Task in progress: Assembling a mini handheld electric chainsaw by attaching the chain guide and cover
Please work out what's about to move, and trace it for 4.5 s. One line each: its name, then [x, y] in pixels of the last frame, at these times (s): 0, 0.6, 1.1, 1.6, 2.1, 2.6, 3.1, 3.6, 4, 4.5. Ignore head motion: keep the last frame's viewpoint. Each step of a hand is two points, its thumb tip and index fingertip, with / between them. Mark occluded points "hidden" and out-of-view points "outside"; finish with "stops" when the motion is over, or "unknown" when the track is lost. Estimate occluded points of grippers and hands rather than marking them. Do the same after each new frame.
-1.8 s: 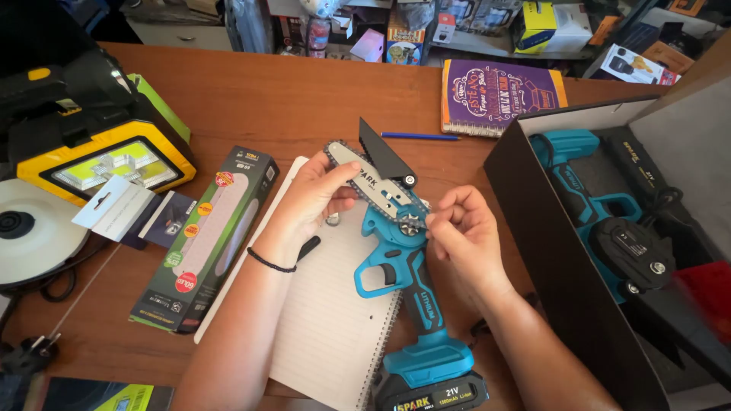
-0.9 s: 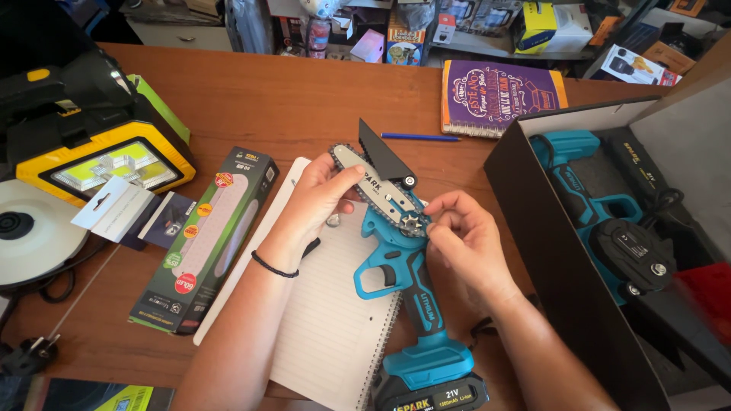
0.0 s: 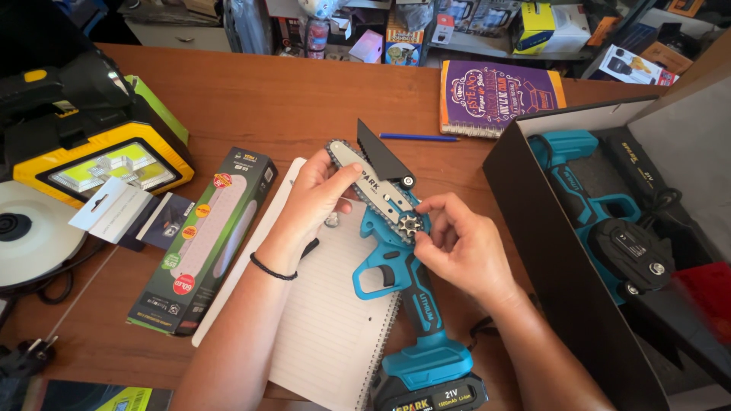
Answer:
left hand: [363, 165]/[360, 162] [362, 164]/[360, 162] [357, 163]/[357, 160] [377, 185]/[357, 156] [380, 192]/[361, 164] [380, 188]/[365, 167] [378, 185]/[363, 169] [381, 194]/[367, 191] [389, 190]/[373, 194] [388, 192]/[375, 190]
right hand: [420, 240]/[421, 214] [427, 236]/[417, 214] [414, 240]/[401, 217] [401, 242]/[397, 219] [397, 241]/[391, 221] [399, 238]/[392, 220] [397, 237]/[391, 219] [394, 238]/[384, 220] [394, 238]/[384, 220] [406, 241]/[411, 208]

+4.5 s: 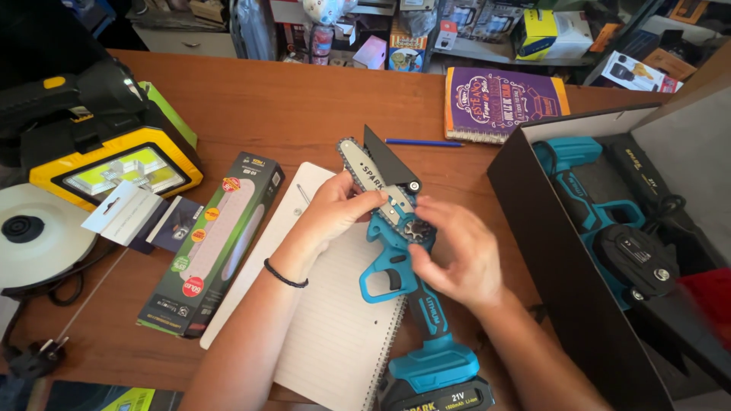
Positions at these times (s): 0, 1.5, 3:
right hand: [411, 244]/[416, 212] [424, 264]/[425, 228] [415, 253]/[415, 215]

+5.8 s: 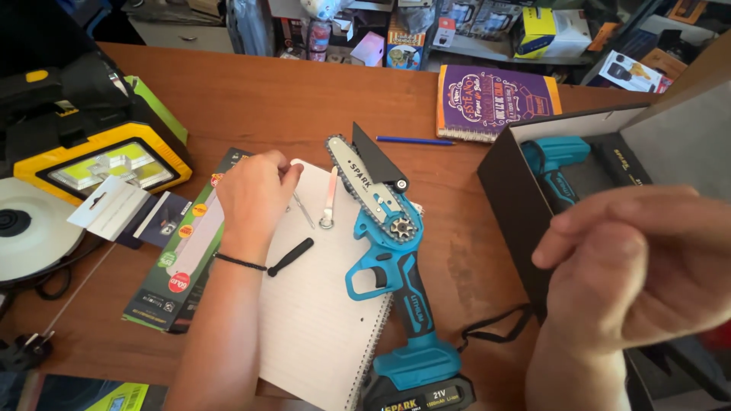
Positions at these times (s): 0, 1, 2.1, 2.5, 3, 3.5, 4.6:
black plastic sprocket cover: hidden [351, 190] [351, 190] [353, 195] [346, 189] [275, 122] [396, 173]
left hand: [294, 166]/[282, 177] [298, 170]/[295, 173] [360, 206]/[348, 194] [357, 204]/[353, 209] [362, 202]/[335, 165] [289, 143]/[253, 126] [368, 186]/[368, 159]
right hand: [627, 214]/[626, 218] [450, 178]/[458, 162] [435, 181]/[451, 163] [434, 181]/[451, 162] [433, 181]/[453, 161] [426, 180]/[447, 157] [431, 165]/[418, 148]

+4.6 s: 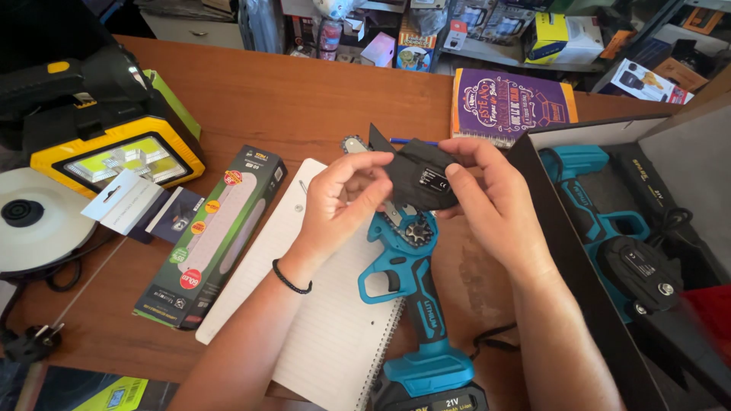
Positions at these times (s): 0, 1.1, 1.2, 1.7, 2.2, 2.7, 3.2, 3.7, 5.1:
black plastic sprocket cover: [421, 176] [404, 219] [404, 219] [406, 220] [407, 220] [407, 223] [408, 225] [407, 226] [411, 216]
left hand: [389, 188]/[390, 160] [376, 228]/[381, 200] [376, 231]/[380, 203] [380, 233]/[383, 205] [382, 228]/[382, 207] [384, 223]/[387, 207] [383, 237]/[388, 208] [383, 239]/[387, 214] [383, 222]/[388, 202]
right hand: [454, 168]/[440, 151] [426, 228]/[410, 187] [426, 229]/[410, 188] [431, 229]/[412, 187] [431, 228]/[412, 187] [429, 228]/[413, 189] [417, 182]/[399, 148] [419, 192]/[381, 181] [426, 171]/[389, 167]

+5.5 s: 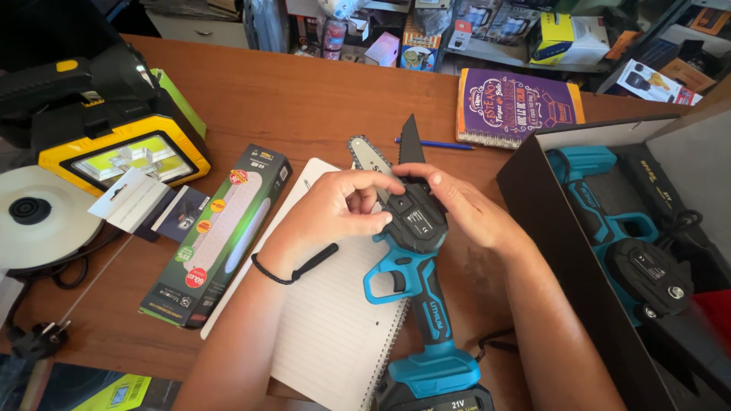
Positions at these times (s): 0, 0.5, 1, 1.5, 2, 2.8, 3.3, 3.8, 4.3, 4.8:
left hand: [387, 221]/[395, 194] [399, 230]/[404, 191] [395, 231]/[399, 192] [398, 239]/[399, 195] [396, 249]/[395, 200] [390, 224]/[396, 199] [389, 230]/[397, 200] [367, 208]/[378, 176] [306, 211]/[296, 204] [349, 192]/[343, 181]
right hand: [431, 171]/[396, 167] [427, 174]/[396, 167] [417, 190]/[392, 168] [413, 198]/[393, 177] [406, 244]/[400, 155] [401, 247]/[398, 150] [399, 249]/[416, 145] [396, 244]/[415, 178] stops

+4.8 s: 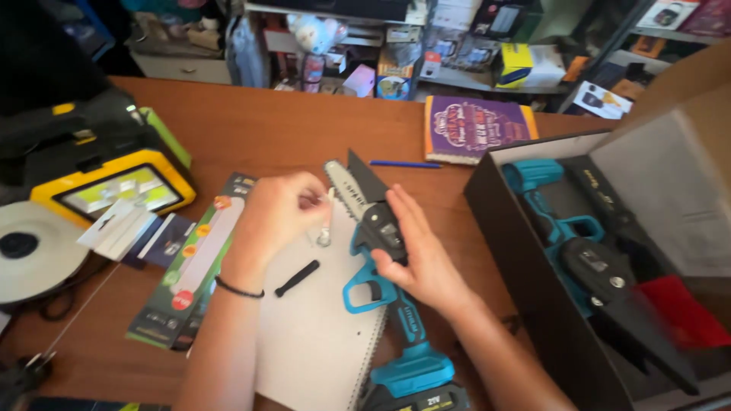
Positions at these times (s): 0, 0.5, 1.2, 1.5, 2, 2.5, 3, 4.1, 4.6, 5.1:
small silver nut: [313, 201] [339, 208] [379, 218] [379, 218] [372, 214] stops
left hand: [329, 210]/[324, 200] [374, 217]/[375, 214] [355, 191]/[351, 164] [321, 209]/[305, 165] [329, 193]/[345, 193] [358, 206]/[353, 200] [359, 208]/[353, 207] [360, 207]/[353, 209] [338, 196]/[343, 187] [349, 225]/[356, 181]
right hand: [373, 255]/[390, 191] [375, 255]/[394, 190] [377, 256]/[396, 191] [393, 231]/[393, 193] [381, 215]/[377, 210] [378, 219]/[372, 214] [384, 212]/[372, 213] [378, 220]/[378, 209] stops

